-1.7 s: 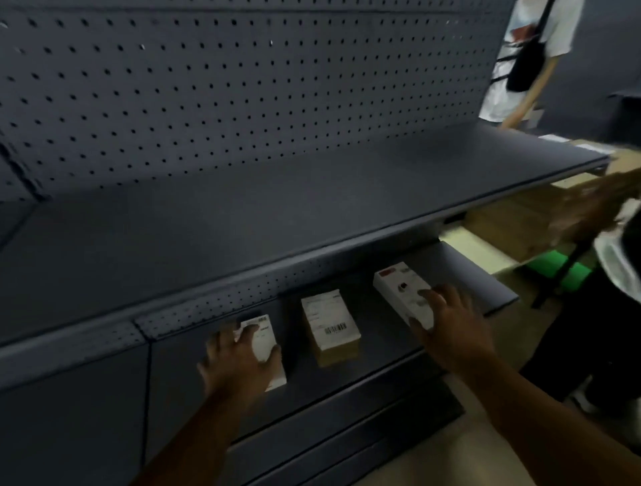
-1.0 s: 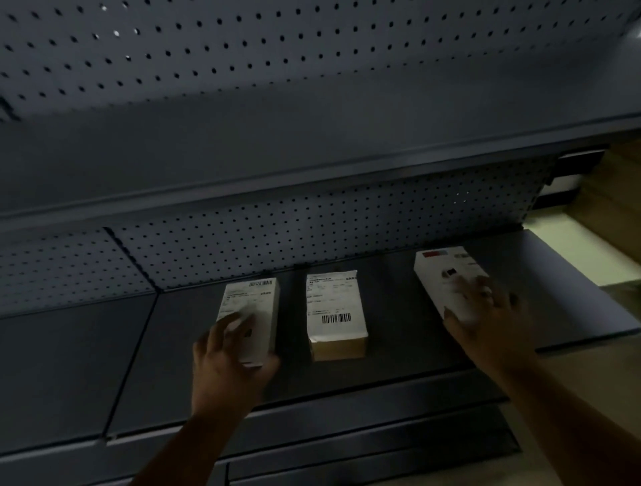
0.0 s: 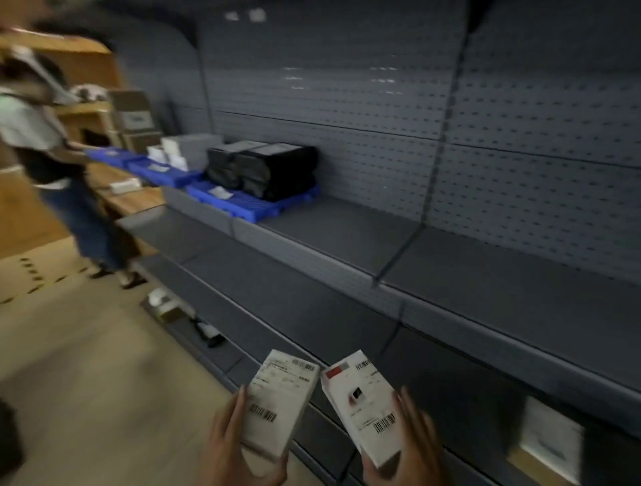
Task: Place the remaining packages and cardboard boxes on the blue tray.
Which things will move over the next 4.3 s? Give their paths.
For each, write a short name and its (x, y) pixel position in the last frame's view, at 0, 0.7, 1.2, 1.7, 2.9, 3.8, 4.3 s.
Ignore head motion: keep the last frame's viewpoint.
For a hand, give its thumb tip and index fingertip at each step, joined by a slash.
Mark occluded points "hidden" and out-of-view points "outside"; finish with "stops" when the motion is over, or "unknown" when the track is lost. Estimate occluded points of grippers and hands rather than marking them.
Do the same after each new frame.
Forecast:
white box with barcode label: (277, 403) (72, 211) (64, 140) (117, 110) (159, 132) stops
white box with red mark: (363, 405) (133, 185) (140, 129) (152, 106) (167, 118) stops
left hand: (276, 462)/(238, 385) (81, 230)/(30, 202) (67, 147)/(35, 127) (113, 115)/(109, 104) (156, 139)/(161, 129) (160, 141)/(161, 129) (155, 138)/(159, 128)
right hand: (350, 474)/(379, 399) (125, 213)/(162, 180) (129, 142)/(161, 121) (146, 115)/(176, 109) (166, 130)/(185, 123) (170, 138)/(187, 121) (167, 136)/(185, 119)

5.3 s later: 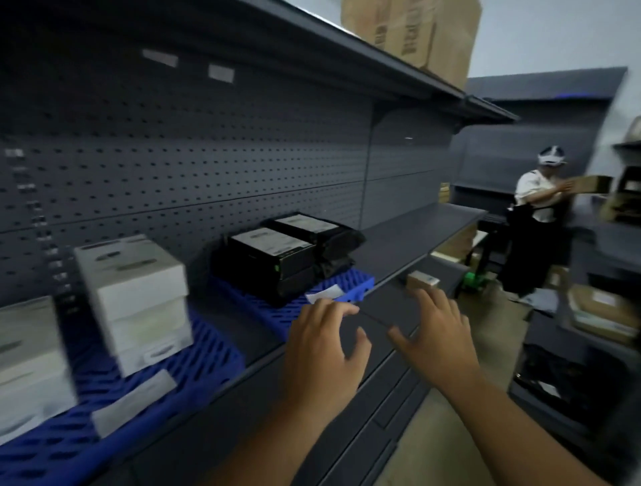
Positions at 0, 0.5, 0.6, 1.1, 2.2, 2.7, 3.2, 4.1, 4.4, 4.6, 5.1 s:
small brown cardboard box with white label: (422, 283) (422, 283) (422, 283) (422, 283) (427, 280) (433, 279) (439, 333) outside outside hidden hidden
left hand: (363, 327)/(359, 311) (465, 298)/(458, 288) (462, 291)/(455, 281) (453, 268)/(448, 262) (426, 268)/(411, 264) (437, 280)/(423, 277) (450, 337)/(437, 340) outside outside unknown
right hand: (389, 328)/(407, 293) (474, 307)/(486, 289) (474, 300)/(484, 282) (463, 271)/(468, 258) (426, 279)/(422, 268) (444, 284)/(424, 269) (464, 335)/(425, 320) outside/(212, 474) outside unknown

